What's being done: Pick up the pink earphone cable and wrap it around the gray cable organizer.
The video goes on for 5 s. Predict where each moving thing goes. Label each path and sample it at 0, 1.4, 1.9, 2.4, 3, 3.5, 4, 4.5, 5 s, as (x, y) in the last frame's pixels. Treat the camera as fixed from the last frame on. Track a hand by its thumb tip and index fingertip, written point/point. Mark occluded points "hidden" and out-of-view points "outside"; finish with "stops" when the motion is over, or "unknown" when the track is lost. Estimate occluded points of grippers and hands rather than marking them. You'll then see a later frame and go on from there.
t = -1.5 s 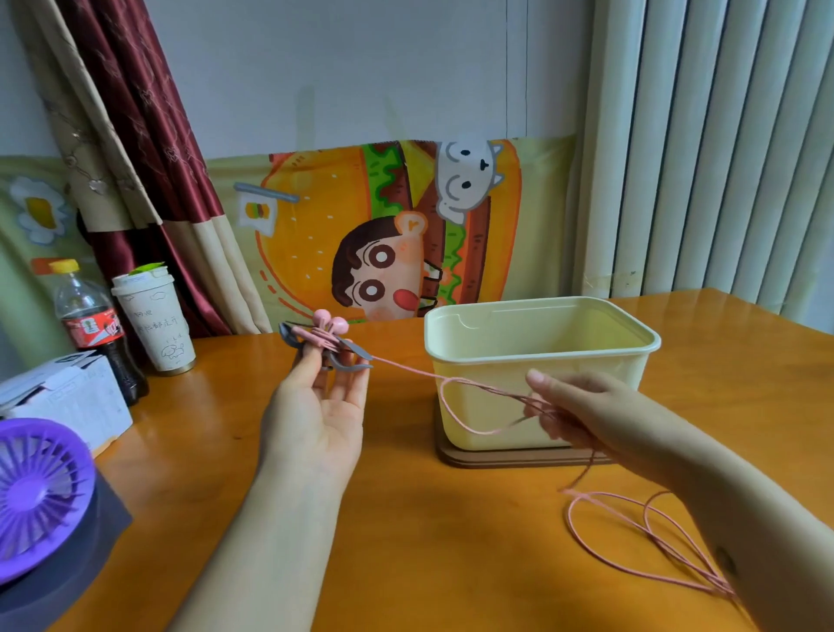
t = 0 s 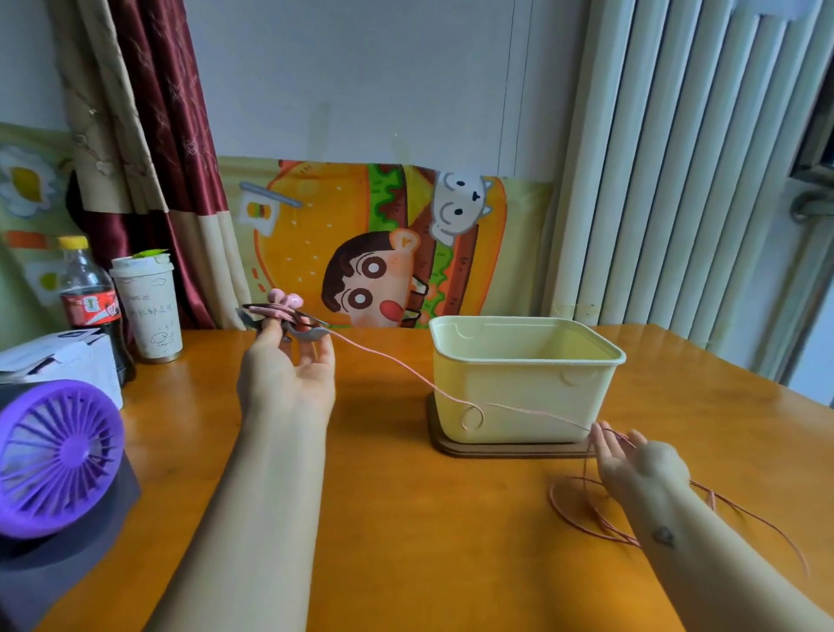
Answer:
gray cable organizer: (285, 319) (465, 345) (522, 379) (479, 342) (474, 359) (521, 389) (522, 367) (425, 342) (458, 366)
pink earphone cable: (547, 417) (551, 448) (598, 447) (569, 455) (589, 456) (593, 445) (581, 444) (568, 475) (578, 462)
left hand: (281, 306)/(287, 297) (466, 342)/(474, 320) (524, 376)/(534, 358) (477, 335)/(488, 317) (471, 355)/(480, 336) (532, 380)/(526, 360) (525, 361)/(532, 344) (424, 327)/(435, 316) (457, 354)/(470, 342)
right hand: (640, 416)/(627, 422) (505, 309)/(499, 344) (542, 309)/(533, 332) (486, 349)/(492, 395) (504, 352)/(498, 378) (553, 313)/(535, 336) (526, 326)/(519, 357) (470, 387)/(448, 386) (491, 364)/(488, 383)

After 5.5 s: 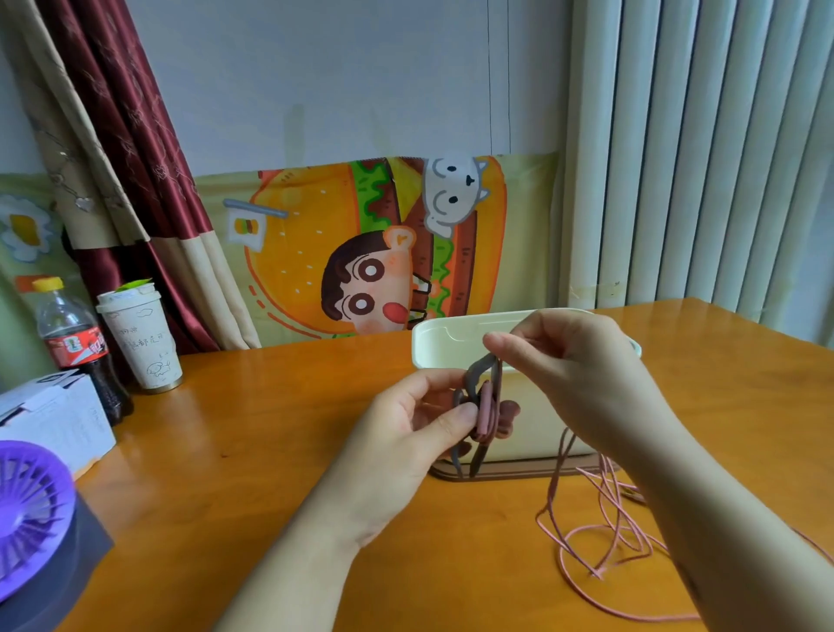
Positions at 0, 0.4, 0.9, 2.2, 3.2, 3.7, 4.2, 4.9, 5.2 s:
gray cable organizer: (478, 412) (476, 410) (397, 347) (470, 432) (321, 379) (295, 419) (318, 360) (203, 365) (107, 378)
pink earphone cable: (580, 476) (574, 488) (563, 514) (550, 464) (468, 447) (551, 423) (458, 576) (597, 540) (640, 512)
left hand: (477, 404)/(485, 377) (472, 400)/(489, 372) (390, 339)/(415, 320) (464, 406)/(483, 433) (329, 330)/(346, 337) (300, 369)/(309, 392) (346, 298)/(358, 306) (216, 303)/(231, 318) (108, 315)/(98, 327)
right hand: (480, 332)/(502, 358) (483, 325)/(504, 354) (425, 388)/(428, 413) (491, 341)/(490, 352) (442, 451)/(436, 467) (613, 402)/(611, 396) (351, 447)/(395, 411) (648, 417)/(599, 382) (779, 443)/(741, 419)

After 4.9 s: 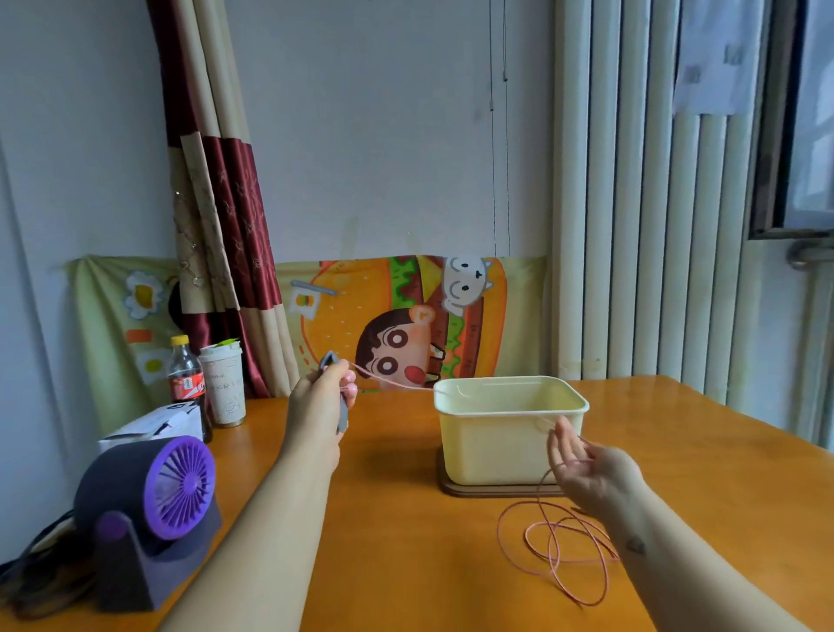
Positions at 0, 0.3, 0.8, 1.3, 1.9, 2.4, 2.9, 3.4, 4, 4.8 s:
gray cable organizer: (336, 391) (294, 394) (355, 390) (369, 345) (391, 360) (414, 368) (440, 386) (444, 383) (424, 399) (435, 476)
pink earphone cable: (541, 502) (563, 485) (514, 509) (505, 516) (541, 504) (525, 489) (525, 483) (518, 480) (529, 514) (524, 510)
left hand: (345, 360)/(352, 367) (295, 362)/(296, 368) (362, 358)/(369, 366) (380, 309)/(386, 320) (402, 331)/(406, 337) (436, 354)/(435, 355) (445, 363)/(459, 353) (438, 352)/(471, 347) (402, 381)/(425, 378) (428, 453)/(441, 451)
right hand: (580, 442)/(553, 421) (659, 462)/(644, 450) (521, 443)/(538, 419) (457, 420)/(450, 462) (490, 464)/(464, 405) (452, 353)/(451, 369) (459, 336)/(460, 351) (464, 333)/(459, 357) (442, 442)/(434, 456) (448, 427)/(455, 448)

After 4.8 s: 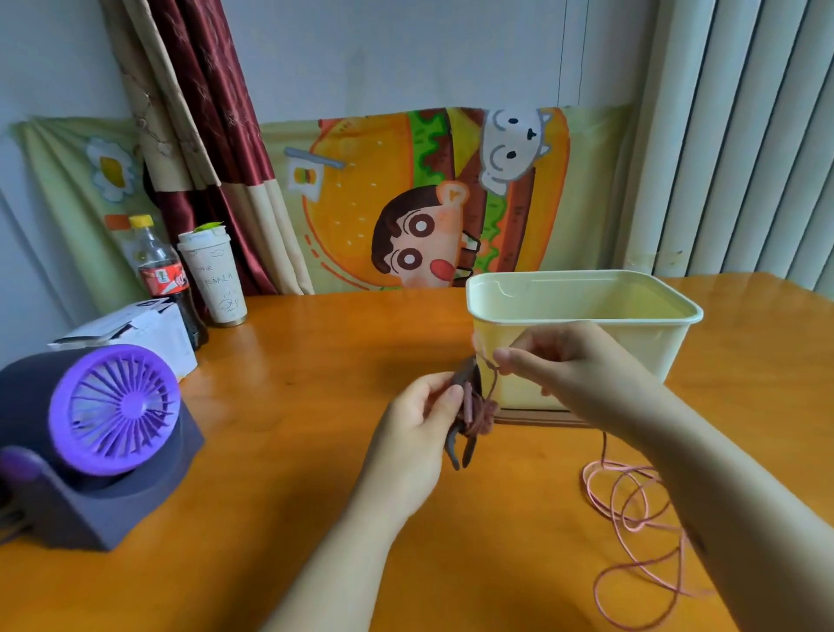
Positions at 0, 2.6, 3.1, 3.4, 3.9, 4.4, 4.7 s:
gray cable organizer: (465, 412) (474, 450) (446, 410) (405, 405) (349, 398) (396, 392) (386, 382)
pink earphone cable: (606, 476) (592, 469) (586, 485) (601, 450) (507, 434) (570, 456) (562, 456)
left hand: (455, 381)/(476, 378) (473, 418)/(492, 418) (435, 365)/(461, 383) unknown
right hand: (489, 347)/(498, 377) (491, 384)/(490, 386) (458, 398)/(466, 425) (454, 433)/(434, 431) (510, 425)/(505, 444) (410, 433)/(427, 349) (427, 422)/(401, 400)

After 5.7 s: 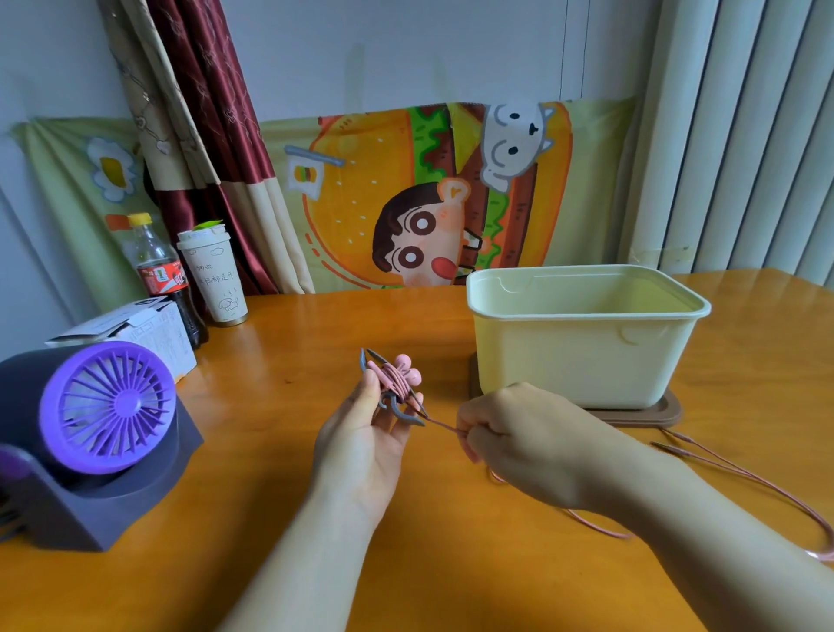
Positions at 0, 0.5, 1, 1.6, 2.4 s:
gray cable organizer: (392, 387) (469, 423) (494, 427) (396, 393) (465, 419)
pink earphone cable: (502, 476) (557, 455) (590, 467) (583, 457) (554, 470)
left hand: (373, 364)/(401, 357) (471, 401)/(478, 391) (483, 409)/(505, 393) (366, 366)/(411, 361) (466, 400)/(471, 393)
right hand: (467, 417)/(479, 447) (480, 372)/(489, 381) (494, 348)/(506, 363) (427, 441)/(409, 439) (476, 385)/(489, 392)

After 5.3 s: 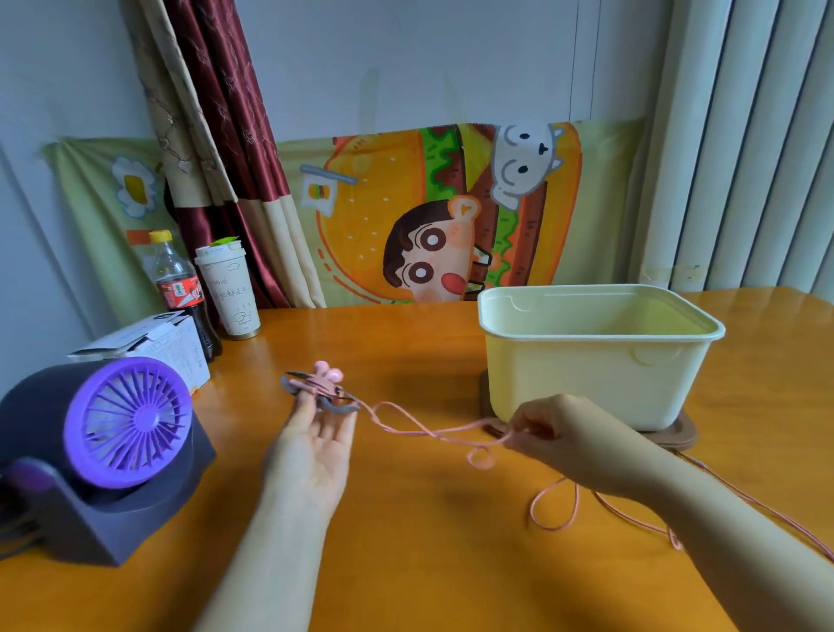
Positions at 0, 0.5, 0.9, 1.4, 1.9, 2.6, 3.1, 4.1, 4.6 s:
gray cable organizer: (319, 391) (282, 283) (219, 106) outside outside outside outside outside (489, 66)
pink earphone cable: (495, 439) (488, 387) (528, 332) (638, 183) (509, 125) (670, 139) outside outside (822, 279)
right hand: (495, 434)/(504, 447) (609, 379)/(615, 375) unknown

